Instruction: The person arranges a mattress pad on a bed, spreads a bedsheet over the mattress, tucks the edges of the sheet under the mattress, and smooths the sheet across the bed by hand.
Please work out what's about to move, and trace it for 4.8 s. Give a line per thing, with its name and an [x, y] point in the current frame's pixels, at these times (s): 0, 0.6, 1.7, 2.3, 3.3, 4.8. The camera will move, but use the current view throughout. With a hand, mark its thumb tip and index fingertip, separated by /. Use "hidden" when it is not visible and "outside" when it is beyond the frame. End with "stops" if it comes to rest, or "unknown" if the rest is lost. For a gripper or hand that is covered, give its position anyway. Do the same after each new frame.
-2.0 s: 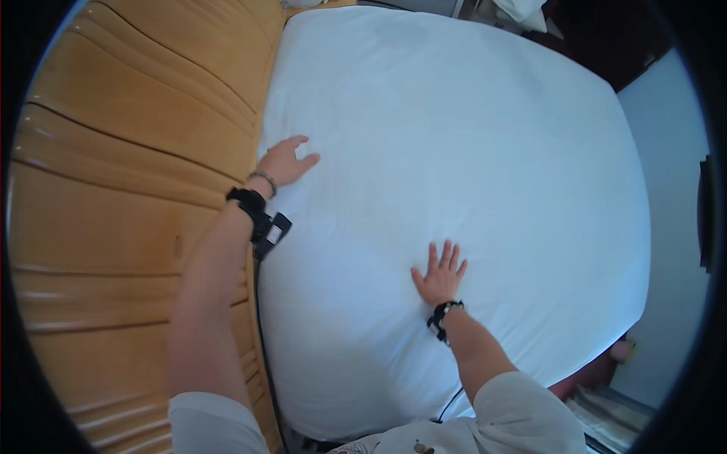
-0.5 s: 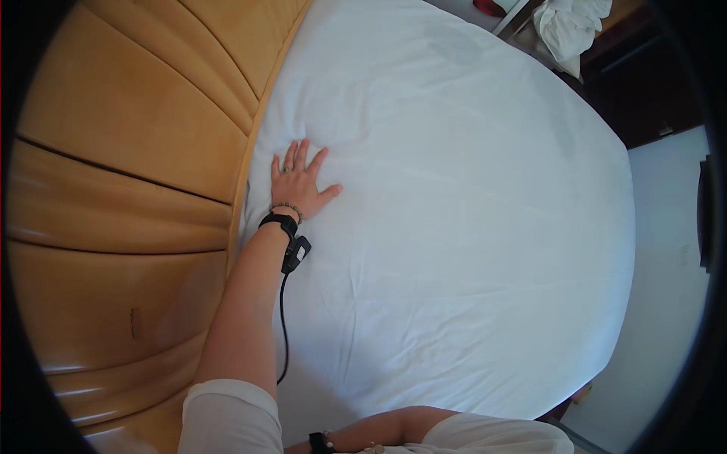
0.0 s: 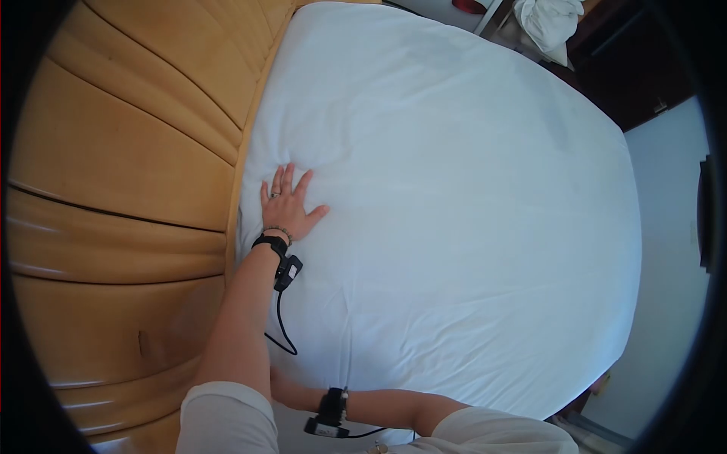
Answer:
right hand: [248, 379]/[244, 381] outside outside outside unknown

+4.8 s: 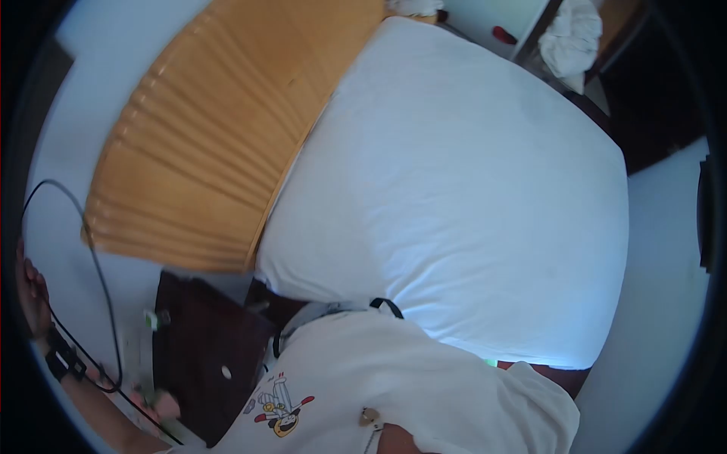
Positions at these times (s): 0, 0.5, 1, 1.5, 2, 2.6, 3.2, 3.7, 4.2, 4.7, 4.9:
white bedsheet: [454, 199] [454, 199] [435, 126] [418, 111] [416, 101] [408, 104] [375, 166] [354, 200] [377, 217] [403, 242] [419, 229]
right hand: [436, 350]/[436, 353] [426, 199]/[436, 180] [413, 183]/[430, 157] [487, 103]/[492, 106] [380, 69]/[384, 66] [341, 82]/[345, 71] [351, 121]/[357, 104] [319, 157]/[319, 137] [288, 225]/[285, 211] [338, 271]/[337, 256] [374, 308]/[375, 288]

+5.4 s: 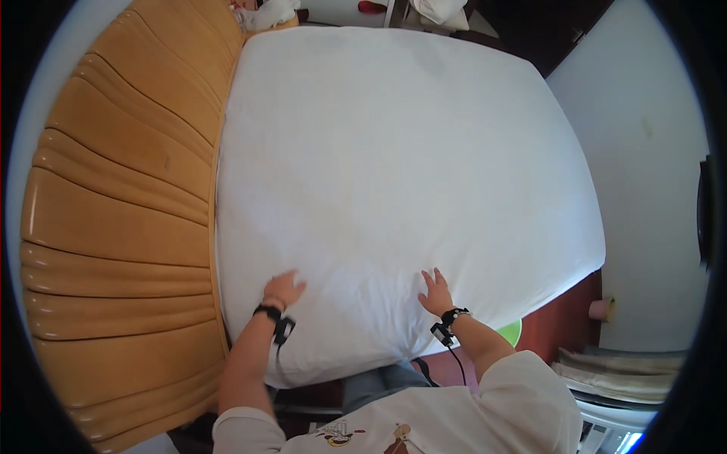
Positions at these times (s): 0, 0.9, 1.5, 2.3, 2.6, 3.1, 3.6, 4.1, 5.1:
white bedsheet: [398, 182] [370, 185] stops
left hand: [305, 282]/[294, 267] [319, 300]/[299, 293] [273, 106]/[258, 100] [275, 121]/[259, 106] [279, 121]/[262, 106] [280, 128]/[263, 117] unknown
right hand: [420, 292]/[424, 269] [487, 249]/[491, 229] [409, 165]/[412, 151] [411, 183]/[415, 168] [408, 177]/[410, 164] [314, 19]/[317, 17] [307, 74]/[305, 72] [310, 54]/[310, 55] [258, 70]/[257, 70]

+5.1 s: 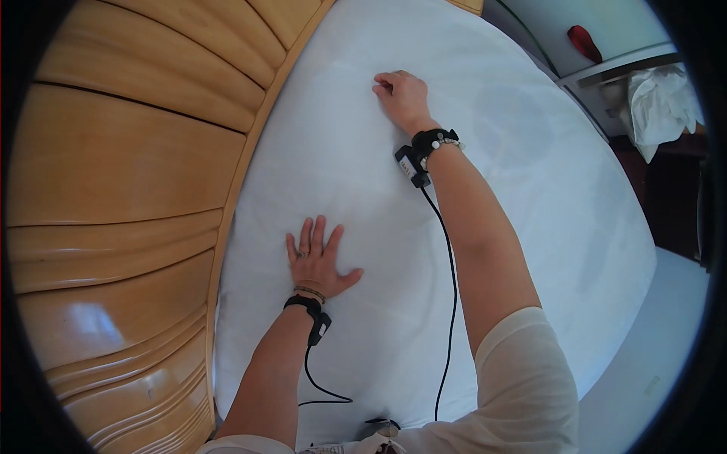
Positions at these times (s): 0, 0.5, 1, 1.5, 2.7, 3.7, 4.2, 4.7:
right hand: [377, 84]/[376, 81] [414, 49]/[415, 53] [381, 81]/[381, 82] [379, 78]/[379, 78] [447, 368]/[449, 369] [462, 362]/[464, 357] [469, 449]/[468, 450] [410, 453]/[406, 451]

